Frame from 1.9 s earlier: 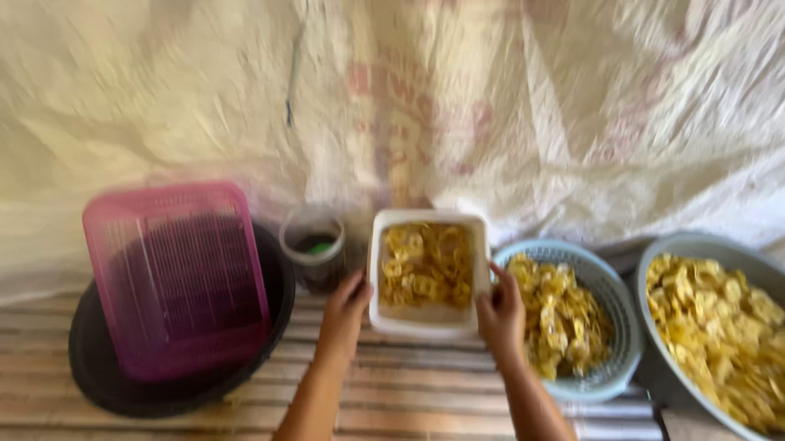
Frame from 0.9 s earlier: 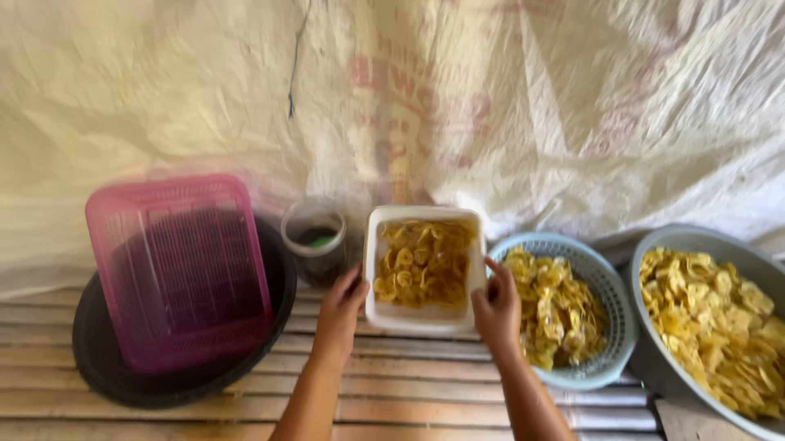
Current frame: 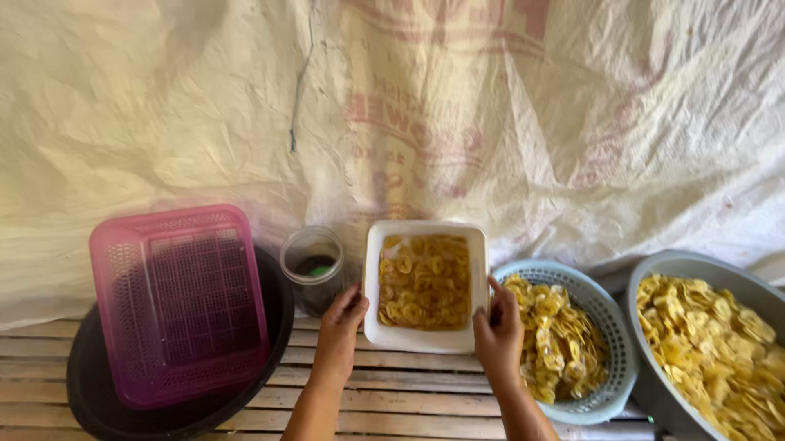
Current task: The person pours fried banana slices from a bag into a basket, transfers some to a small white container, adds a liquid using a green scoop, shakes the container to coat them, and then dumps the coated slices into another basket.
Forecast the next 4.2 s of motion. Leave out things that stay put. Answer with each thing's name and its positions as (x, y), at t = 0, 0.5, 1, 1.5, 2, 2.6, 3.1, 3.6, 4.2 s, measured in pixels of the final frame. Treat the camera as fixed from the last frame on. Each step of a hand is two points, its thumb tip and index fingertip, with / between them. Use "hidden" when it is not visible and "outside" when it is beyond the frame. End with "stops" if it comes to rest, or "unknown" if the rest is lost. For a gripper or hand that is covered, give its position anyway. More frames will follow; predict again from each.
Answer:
white square container of banana slices: (426, 287) (427, 287) (425, 291) (424, 294) stops
right hand: (480, 304)/(488, 274) (480, 300)/(488, 270) (478, 306)/(485, 274) (478, 307)/(482, 277) (477, 313)/(482, 284) (478, 316)/(484, 287) (481, 319)/(486, 289) (480, 314)/(486, 284) (474, 319)/(478, 291)

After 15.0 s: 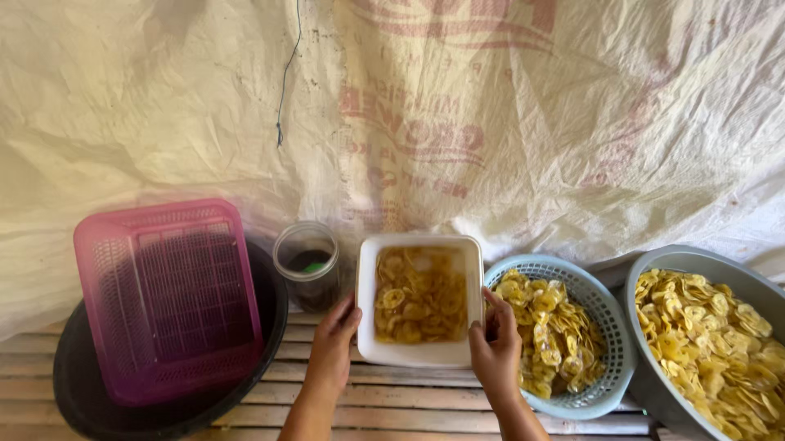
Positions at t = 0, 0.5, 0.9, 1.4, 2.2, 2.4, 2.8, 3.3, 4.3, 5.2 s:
right hand: (473, 315)/(481, 283) (476, 321)/(484, 289) (473, 331)/(480, 301) (478, 331)/(481, 300) (476, 326)/(480, 296) (475, 330)/(480, 299) (479, 322)/(488, 290) (478, 318)/(488, 286) (478, 319)/(489, 288) (478, 333)/(483, 300)

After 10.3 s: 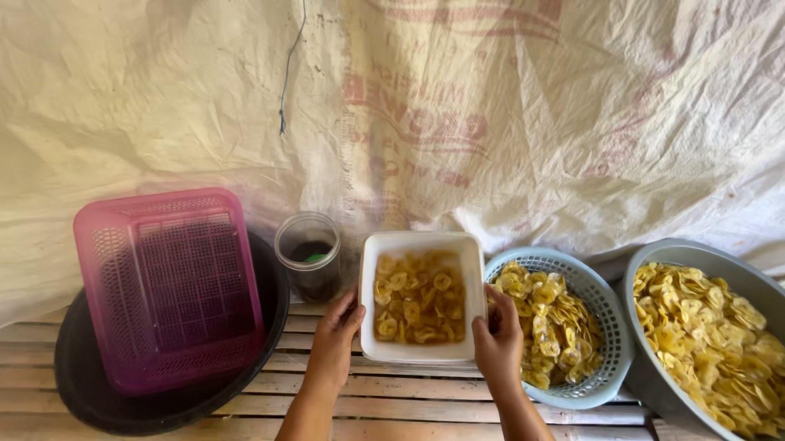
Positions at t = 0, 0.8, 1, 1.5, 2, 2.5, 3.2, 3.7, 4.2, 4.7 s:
white square container of banana slices: (422, 296) (424, 297) (425, 293) (422, 290) (424, 293) (423, 291) (402, 297) (402, 305) stops
light blue colander of banana slices: (558, 327) (558, 327) (558, 327) (558, 327) (558, 327) (558, 327) (558, 327) (556, 328) (552, 331) (560, 311)
left hand: (363, 308)/(362, 289) (367, 306)/(368, 292) (366, 306)/(364, 287) (364, 305)/(361, 284) (366, 307)/(364, 285) (365, 304)/(362, 284) (349, 294)/(345, 284) (486, 334)/(470, 307) (464, 353)/(473, 321) (445, 353)/(468, 330)
right hand: (478, 315)/(485, 284) (479, 320)/(485, 290) (481, 314)/(489, 284) (479, 310)/(488, 280) (480, 313)/(488, 284) (478, 307)/(485, 279) (611, 403)/(631, 393) (589, 378)/(603, 372) (586, 383)/(609, 366) (594, 372)/(613, 352)

